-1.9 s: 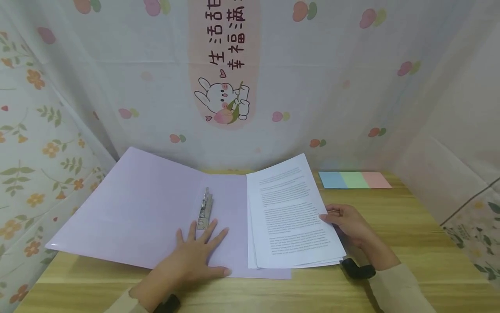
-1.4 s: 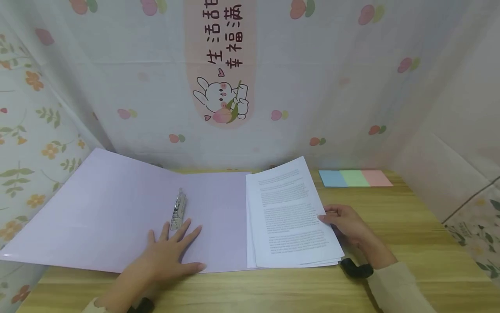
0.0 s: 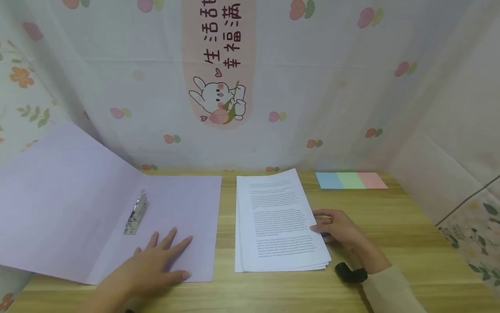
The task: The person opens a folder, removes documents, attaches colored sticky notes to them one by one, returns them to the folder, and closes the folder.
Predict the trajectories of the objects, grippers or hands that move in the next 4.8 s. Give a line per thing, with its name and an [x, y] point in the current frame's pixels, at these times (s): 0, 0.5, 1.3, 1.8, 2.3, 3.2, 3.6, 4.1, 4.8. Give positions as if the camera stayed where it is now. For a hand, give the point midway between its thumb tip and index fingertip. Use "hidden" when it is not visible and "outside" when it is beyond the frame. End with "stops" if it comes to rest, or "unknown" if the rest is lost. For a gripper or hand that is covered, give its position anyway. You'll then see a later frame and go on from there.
purple folder with metal clip: [113, 215] [107, 210] [102, 209] [95, 206] stops
left hand: [192, 255] [179, 253] [189, 253] [174, 253] [165, 250] [229, 230] [251, 226] [257, 231] unknown
right hand: [314, 221] [317, 221] [319, 219] [317, 218] [315, 221] [313, 224] [312, 225] [311, 225] [323, 198]

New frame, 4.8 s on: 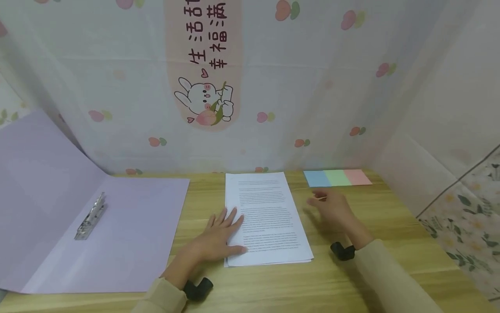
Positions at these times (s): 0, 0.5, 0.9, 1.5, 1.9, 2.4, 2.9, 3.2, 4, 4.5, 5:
stack of printed documents: [263, 218] [263, 218] [263, 218] [263, 218] [263, 218] [263, 218] [259, 219] [256, 219] [248, 217] stops
blue sticky note pad: [316, 178] [316, 178] [314, 178] [312, 179] [311, 182] [312, 181] [309, 181] [310, 181] [290, 178] [274, 184] [273, 184]
right hand: [312, 196] [318, 182] [320, 179] [318, 180] [319, 181] [319, 182] [314, 181] [312, 181] [294, 169] [280, 173] [280, 174]

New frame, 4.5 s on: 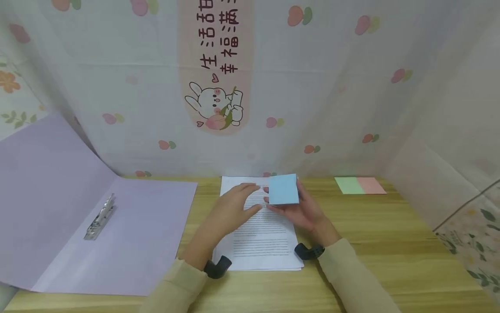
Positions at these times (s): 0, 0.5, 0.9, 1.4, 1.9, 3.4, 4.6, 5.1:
blue sticky note pad: [283, 190] [281, 189] [282, 192] [273, 200] [272, 198] [276, 200] [328, 222] [328, 222]
single blue sticky note: hidden hidden [282, 184] [274, 190] [272, 188] [230, 158] [242, 178] [245, 180]
left hand: [264, 200] [282, 193] [279, 192] [272, 186] [268, 184] [225, 159] [238, 181] [241, 182]
right hand: [288, 178] [289, 179] [287, 179] [273, 192] [274, 196] [279, 202] [335, 227] [340, 229]

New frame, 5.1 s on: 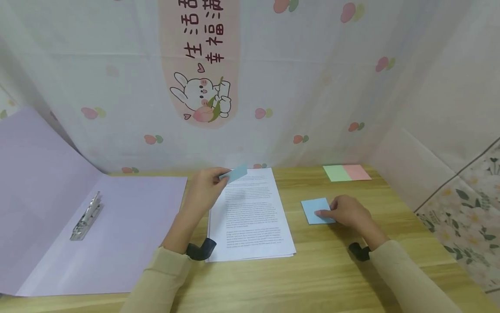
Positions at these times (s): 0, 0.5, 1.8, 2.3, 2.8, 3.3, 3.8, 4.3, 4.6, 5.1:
single blue sticky note: [235, 173] [235, 175] [241, 185] [238, 189] [235, 192] [236, 191] [236, 195] stops
left hand: [232, 175] [232, 177] [238, 191] [227, 182] [226, 184] [226, 186] [227, 190] stops
right hand: [330, 217] [322, 201] [250, 181] [250, 180] [247, 184] [247, 185] [248, 188] stops

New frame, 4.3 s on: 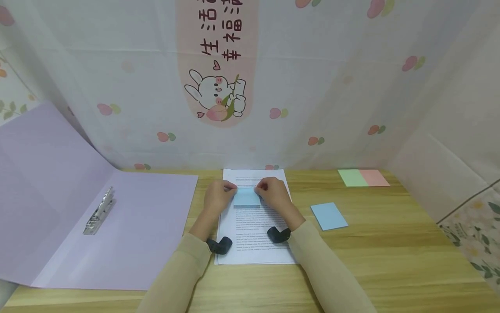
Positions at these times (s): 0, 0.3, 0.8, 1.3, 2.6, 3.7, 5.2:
left hand: [238, 190] [238, 190] [239, 193] [242, 198] stops
right hand: [259, 190] [259, 190] [257, 192] [252, 201] [267, 199] [277, 190] [357, 178]

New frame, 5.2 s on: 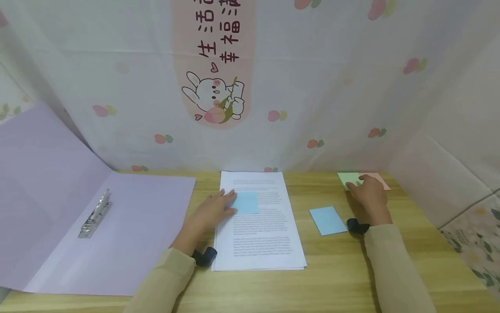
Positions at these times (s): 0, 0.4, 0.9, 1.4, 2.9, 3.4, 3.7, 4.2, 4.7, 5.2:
green sticky note pad: [351, 180] [350, 179] [347, 183] [344, 183] [336, 183] [316, 181] [305, 180] [288, 188] [279, 195] [283, 194]
right hand: [358, 181] [356, 185] [354, 185] [353, 190] [337, 176] [320, 167] [307, 167] [292, 174] [284, 181] [285, 177]

